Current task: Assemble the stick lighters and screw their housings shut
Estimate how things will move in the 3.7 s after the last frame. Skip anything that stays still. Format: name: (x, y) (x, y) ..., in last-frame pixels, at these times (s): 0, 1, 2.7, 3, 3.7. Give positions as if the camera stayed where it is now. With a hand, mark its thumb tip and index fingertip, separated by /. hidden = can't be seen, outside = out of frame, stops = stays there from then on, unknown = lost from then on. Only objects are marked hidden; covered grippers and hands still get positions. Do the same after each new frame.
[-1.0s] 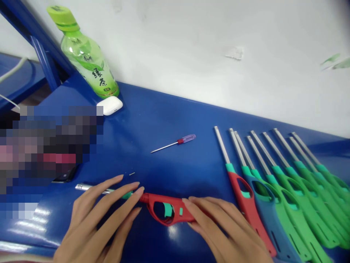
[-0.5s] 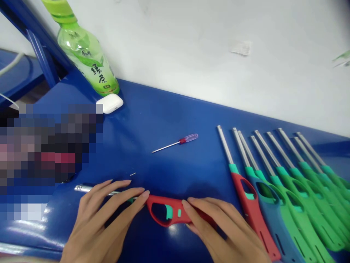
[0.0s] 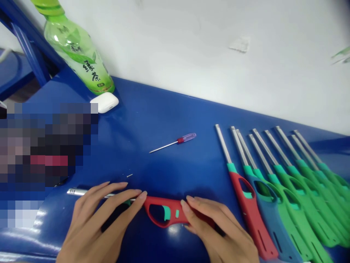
red stick lighter with green trigger: (164, 210) (170, 211) hidden (162, 220) (156, 209)
right hand: (204, 220)/(183, 206) (209, 215)/(191, 204) unknown

